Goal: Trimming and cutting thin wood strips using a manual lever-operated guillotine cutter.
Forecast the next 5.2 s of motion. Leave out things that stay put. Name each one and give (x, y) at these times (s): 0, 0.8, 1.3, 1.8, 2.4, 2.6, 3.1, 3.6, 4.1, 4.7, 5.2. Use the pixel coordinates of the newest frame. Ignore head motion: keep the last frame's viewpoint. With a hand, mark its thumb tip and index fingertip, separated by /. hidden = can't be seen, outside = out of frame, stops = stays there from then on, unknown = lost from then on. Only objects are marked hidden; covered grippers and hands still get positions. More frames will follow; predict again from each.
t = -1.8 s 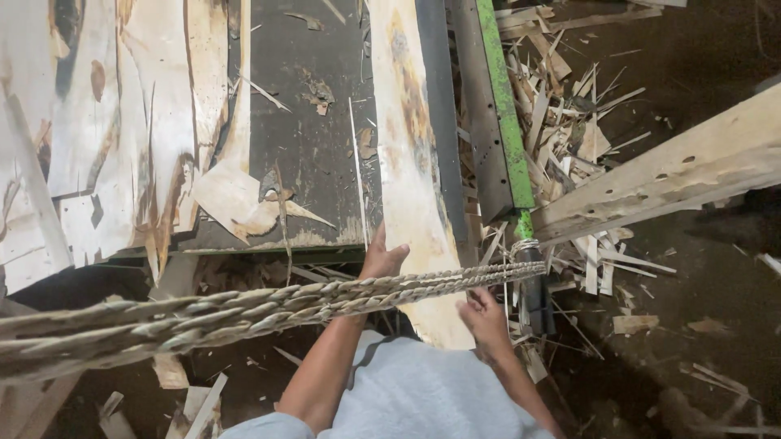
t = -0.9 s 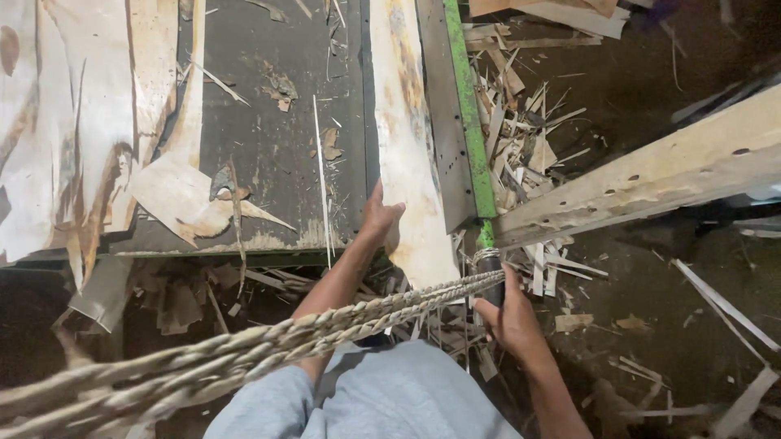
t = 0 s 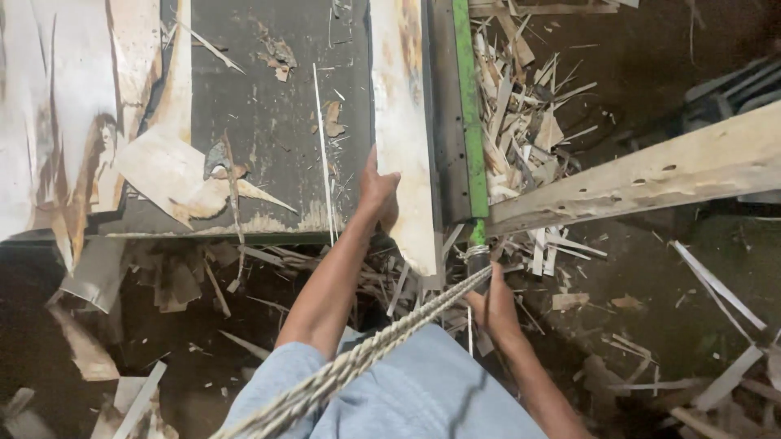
long pale veneer strip with brown stains: (402, 110) (387, 56) (382, 103) (421, 124) (407, 121) (406, 100) (414, 128) (410, 95) (403, 100) (395, 131) (380, 146)
green guillotine blade lever with black handle: (471, 128) (486, 106) (500, 105) (507, 106) (510, 110) (512, 115) (481, 129) (497, 106) (473, 125) (489, 136) (489, 136)
left hand: (397, 171)/(378, 140) (386, 182)/(382, 147) (378, 241)/(360, 199) (395, 271)/(390, 235) (396, 266)/(387, 231) (401, 246)/(395, 225) (406, 248)/(392, 208) (400, 195)/(389, 156) (391, 193)/(383, 156) (379, 215)/(357, 177) (368, 225)/(369, 211)
right hand: (467, 290)/(481, 265) (475, 289)/(493, 263) (480, 288)/(498, 263) (489, 291)/(504, 270) (501, 297)/(515, 272) (511, 298)/(526, 263) (477, 290)/(497, 263) (491, 284)/(510, 245) (464, 284)/(478, 263) (446, 264)/(438, 256) (440, 250)/(435, 249)

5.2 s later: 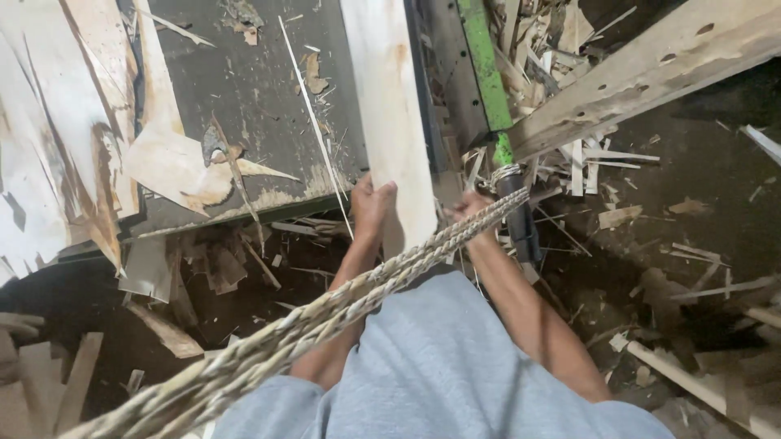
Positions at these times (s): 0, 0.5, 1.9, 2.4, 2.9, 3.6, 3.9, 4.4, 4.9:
long pale veneer strip with brown stains: (387, 98) (371, 63) (220, 154) (195, 143) (290, 104) (350, 114) (355, 26) (404, 61) (325, 102)
green guillotine blade lever with black handle: (484, 61) (484, 61) (535, 9) (489, 48) outside outside stops
left hand: (391, 185)/(389, 171) (399, 172)/(399, 157) (320, 130)/(313, 132) (316, 129)/(305, 127) (369, 203)/(372, 201) (392, 189)/(379, 170) (415, 182)/(388, 139) (408, 179)/(399, 171) (336, 199)/(336, 187)
right hand: (474, 197)/(468, 198) (436, 252)/(433, 239) (573, 211)/(582, 178) (505, 233)/(516, 214) (546, 219)/(541, 221) (448, 294)/(467, 241) (447, 281)/(449, 264) (456, 262)/(446, 239) (419, 275)/(410, 242)

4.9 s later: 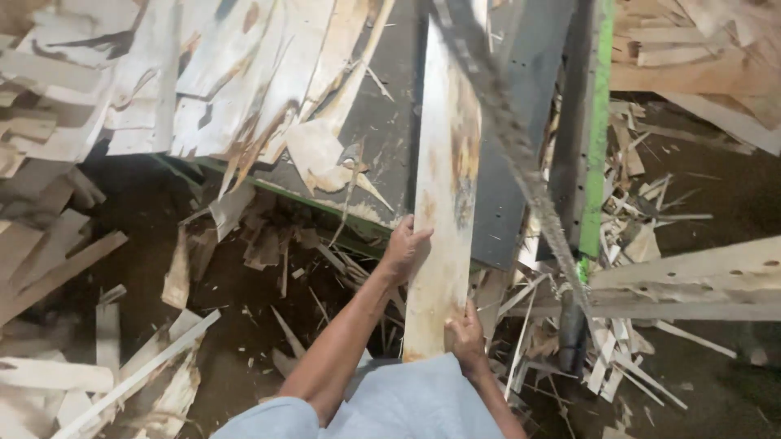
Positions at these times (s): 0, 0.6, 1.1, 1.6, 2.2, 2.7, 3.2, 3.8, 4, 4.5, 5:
long pale veneer strip with brown stains: (447, 165) (270, 156) (282, 184) (300, 183) (220, 194) outside outside stops
left hand: (428, 225)/(432, 217) (298, 181)/(290, 181) (303, 161)/(286, 140) (297, 165)/(279, 149) (173, 212)/(158, 205) outside outside (211, 346)/(209, 349) (210, 328)/(207, 327) (219, 251)/(214, 244) (121, 258)/(127, 254)
right hand: (450, 323)/(453, 294) (358, 303)/(365, 294) (381, 339)/(397, 332) (440, 356)/(443, 335) (439, 315)/(437, 302) (99, 403)/(92, 375) (157, 369)/(155, 358) (245, 304)/(246, 294) (248, 296)/(248, 286) (237, 280)/(237, 272) (135, 268)/(136, 271)

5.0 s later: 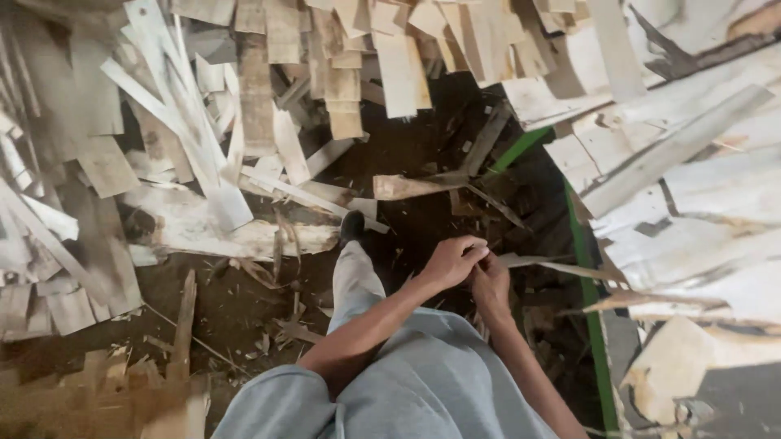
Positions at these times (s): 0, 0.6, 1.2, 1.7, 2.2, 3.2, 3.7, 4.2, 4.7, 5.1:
left hand: (485, 251)/(484, 242) (352, 115)/(347, 107) (236, 21)/(221, 6) (236, 19)/outside outside outside outside outside unknown
right hand: (474, 256)/(468, 253) (363, 123)/(362, 115) outside outside outside (208, 3)/outside outside outside outside (362, 40)/(370, 32)

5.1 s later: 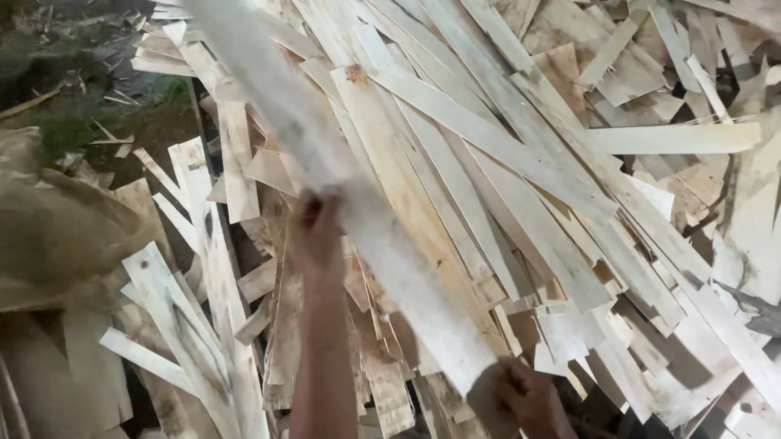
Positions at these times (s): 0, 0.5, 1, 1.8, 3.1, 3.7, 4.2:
pale veneer strip with a knot at one end: (342, 195) (421, 95) (421, 95) hidden hidden hidden hidden
left hand: (335, 198)/(337, 200) (436, 334)/(439, 335) (462, 293)/(464, 298) outside outside outside outside
right hand: (494, 376)/(493, 358) (488, 252)/(502, 222) (553, 395)/(550, 375) outside outside outside outside

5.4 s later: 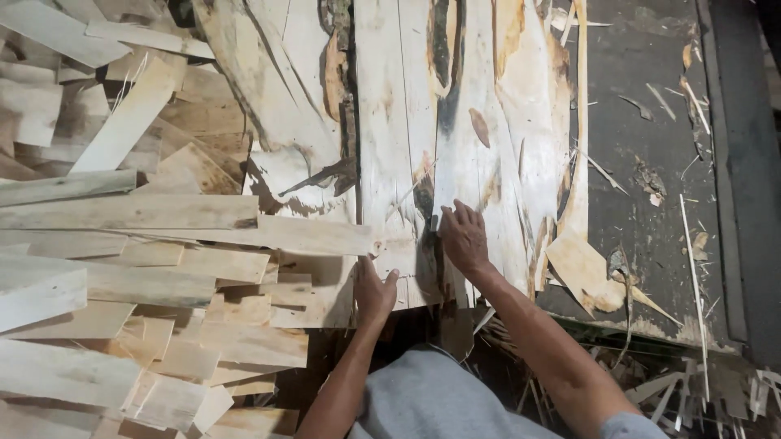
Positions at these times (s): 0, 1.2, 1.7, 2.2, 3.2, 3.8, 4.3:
wide veneer sheet with a curved notch: (459, 146) (470, 162) (475, 185) (605, 206) (679, 256) outside outside
left hand: (396, 272)/(364, 253) (443, 233)/(428, 241) (458, 228)/(460, 209) (571, 276)/(579, 255) (656, 318)/(649, 298) (735, 342)/(711, 344) (767, 389)/(748, 354)
right hand: (443, 228)/(446, 205) (504, 318)/(511, 291) (479, 335)/(485, 320) (555, 368)/(557, 355) (691, 421)/(698, 416) outside outside

